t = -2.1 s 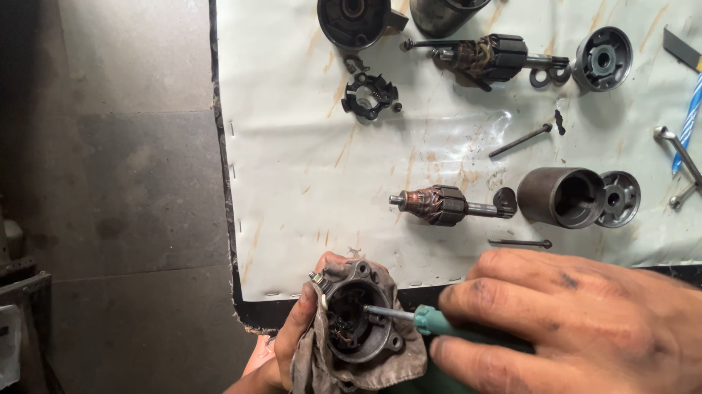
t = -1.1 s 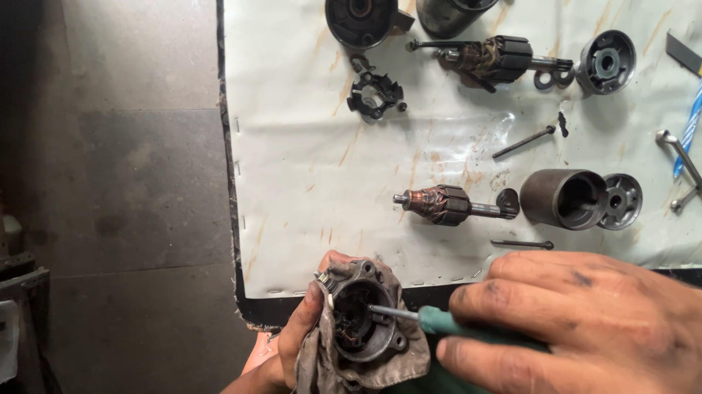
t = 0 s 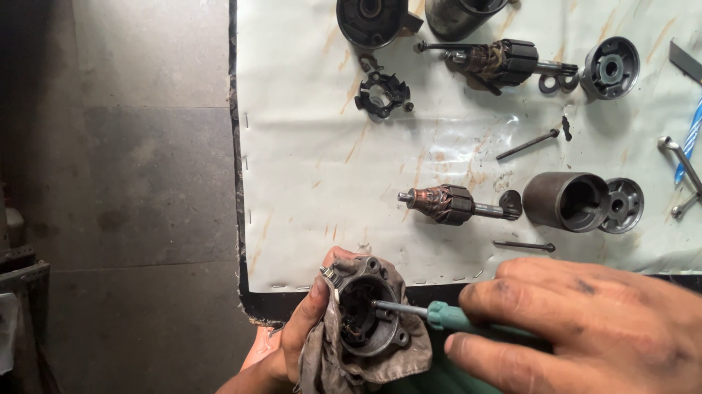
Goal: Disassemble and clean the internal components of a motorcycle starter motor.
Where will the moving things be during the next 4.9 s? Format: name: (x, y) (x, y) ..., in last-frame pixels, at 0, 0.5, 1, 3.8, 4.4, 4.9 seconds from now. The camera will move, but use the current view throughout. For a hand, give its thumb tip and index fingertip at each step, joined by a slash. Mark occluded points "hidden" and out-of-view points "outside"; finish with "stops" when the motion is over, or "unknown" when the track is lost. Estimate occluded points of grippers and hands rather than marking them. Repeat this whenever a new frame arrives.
green-handled screwdriver: (442, 315) (441, 309) (434, 306) (430, 289) (486, 238) (422, 215)
metal motor end cap with terminal bolt: (367, 313) (369, 311) (363, 310) hidden (355, 276) (363, 282)
dirty grey-brown rag: (328, 358) (330, 359) (324, 358) hidden (331, 332) (333, 332)
right hand: (503, 379)/(460, 335) (476, 364)/(452, 319) (468, 357)/(445, 317) (493, 368)/(435, 318) (519, 279)/(531, 270) (426, 280)/(429, 251)

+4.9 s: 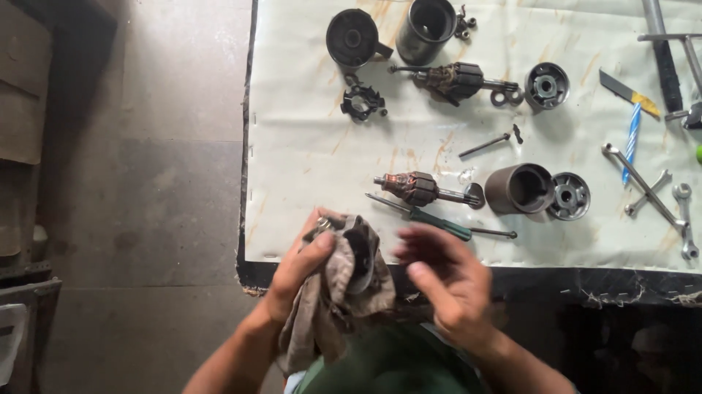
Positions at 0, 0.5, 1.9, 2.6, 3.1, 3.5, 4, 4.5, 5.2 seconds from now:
green-handled screwdriver: (419, 216) (419, 216) (419, 216) (430, 251) (399, 314) (384, 316) (382, 319) (451, 248) (406, 267)
metal motor end cap with terminal bolt: (354, 257) (338, 239) (282, 264) (309, 270) (307, 283) (314, 281) (325, 279) (321, 271) (399, 328)
dirty grey-brown rag: (327, 301) (317, 294) (276, 321) (292, 325) (291, 332) (294, 333) (303, 333) (313, 325) (349, 341)
left hand: (327, 236)/(352, 228) (344, 238)/(340, 209) (232, 239)/(275, 221) (260, 249)/(302, 230) (259, 272)/(311, 236) (265, 271)/(315, 238) (286, 286)/(322, 239) (267, 254)/(334, 239) (348, 282)/(351, 301)
right hand: (412, 264)/(413, 236) (368, 247)/(349, 221) (388, 212)/(385, 189) (438, 262)/(440, 244) (411, 323)/(420, 300) (392, 327)/(402, 305) (392, 331)/(399, 310) (421, 312)/(422, 276) (397, 360)/(408, 291)

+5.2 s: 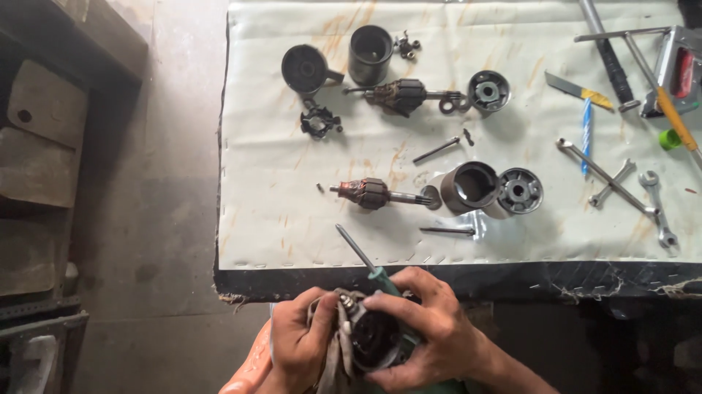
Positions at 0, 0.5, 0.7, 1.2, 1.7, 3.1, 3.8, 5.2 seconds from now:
green-handled screwdriver: (380, 277) (508, 280) (527, 283) (617, 266) outside (319, 252) (329, 250) (344, 259)
metal motor end cap with terminal bolt: (376, 337) (498, 343) (511, 340) (583, 320) (643, 386) (282, 262) (293, 263) (353, 278)
dirty grey-brown rag: (336, 356) (439, 181) (523, 151) (683, 96) outside hidden hidden hidden
left hand: (330, 296)/(335, 315) (545, 89)/(520, 81) unknown
right hand: (372, 368)/(374, 296) (495, 380)/(497, 302) (506, 376)/(515, 304) (583, 354)/(594, 282) (645, 383)/(660, 347) (343, 266)/(330, 241) (344, 261)/(338, 241) (393, 278)/(362, 248)

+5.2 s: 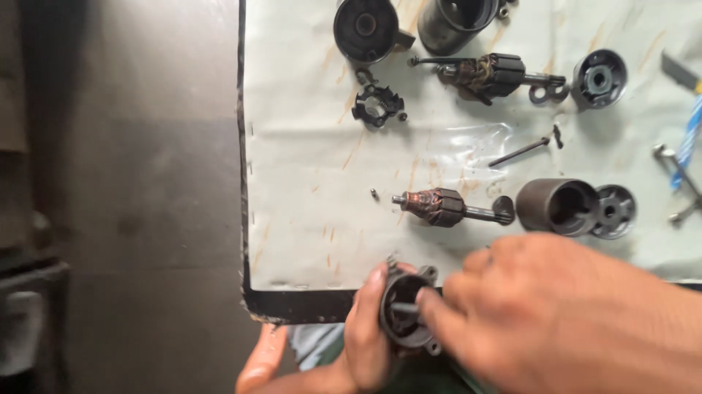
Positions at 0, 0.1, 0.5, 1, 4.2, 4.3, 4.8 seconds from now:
green-handled screwdriver: (415, 310) (405, 297) (409, 309) hidden (432, 358) (438, 370) outside
metal motor end cap with terminal bolt: (408, 308) (404, 302) (414, 308) (396, 304) (402, 340) stops
left hand: (358, 271)/(401, 271) (371, 262)/(417, 274) (379, 267)/(427, 285) (373, 274)/(419, 275) (356, 367)/(399, 308) (352, 374)/(398, 310) (342, 389)/(400, 312)
right hand: (484, 348)/(439, 298) (470, 339)/(443, 299) (509, 372)/(519, 372) (418, 308)/(442, 337) (337, 149)/(285, 173) (355, 170)/(311, 191) (389, 226)/(359, 237)

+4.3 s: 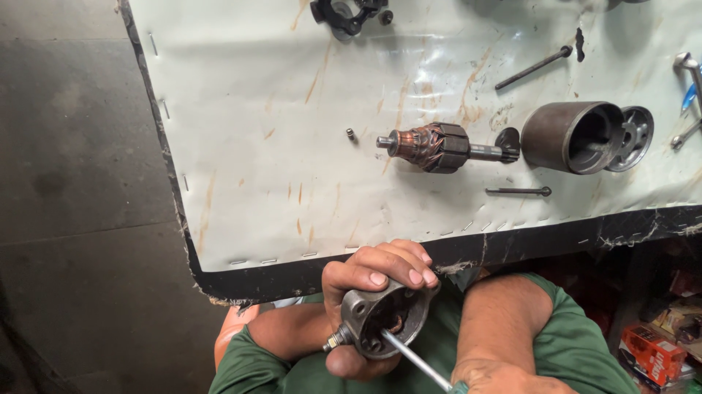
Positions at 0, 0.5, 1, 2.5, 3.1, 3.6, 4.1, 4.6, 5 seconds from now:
green-handled screwdriver: (454, 387) (448, 384) (437, 366) outside (510, 358) (507, 354) (486, 350) (492, 349) (473, 361)
metal motor end cap with terminal bolt: (384, 320) (384, 316) (385, 320) (408, 375) (400, 344) (411, 343) (411, 335) (411, 335) (413, 342)
left hand: (325, 369)/(377, 282) (314, 385)/(378, 284) (369, 353)/(382, 301) outside/(400, 325) outside/(378, 292) outside/(394, 307) outside/(394, 303) (414, 379)/(388, 304) outside/(388, 315)
right hand: (308, 95)/(237, 133) (357, 175)/(318, 192) (384, 197)/(354, 205) outside (563, 377)/(533, 363) (544, 380)/(521, 353) (533, 361)/(510, 323) (520, 360)/(504, 334) (513, 367)/(503, 353)

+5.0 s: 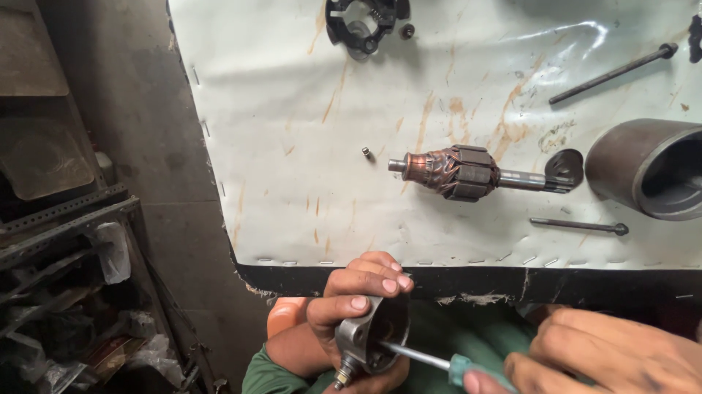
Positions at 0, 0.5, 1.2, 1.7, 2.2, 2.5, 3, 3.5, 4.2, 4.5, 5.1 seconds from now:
green-handled screwdriver: (462, 370) (467, 374) (471, 376) (474, 379) (478, 380) (478, 375) (475, 377) (473, 373) (468, 377) (468, 382) (472, 375)
left hand: (344, 388)/(356, 301) (375, 379)/(353, 307) (368, 366)/(352, 313) (377, 356)/(352, 313) (377, 357)/(356, 314) (384, 369)/(358, 315) (378, 375)/(353, 313) (353, 391)/(355, 309) outside/(351, 308) (356, 392)/(352, 310) outside/(354, 310)
right hand: (507, 391)/(498, 373) (502, 365)/(517, 365) (518, 380)/(515, 364) (511, 379)/(522, 369) (523, 370)/(537, 361) (542, 371)/(527, 350) (531, 355)/(528, 349) (547, 373)/(539, 359) (544, 364)/(523, 340) (518, 381)/(531, 365) (527, 369)/(523, 346)

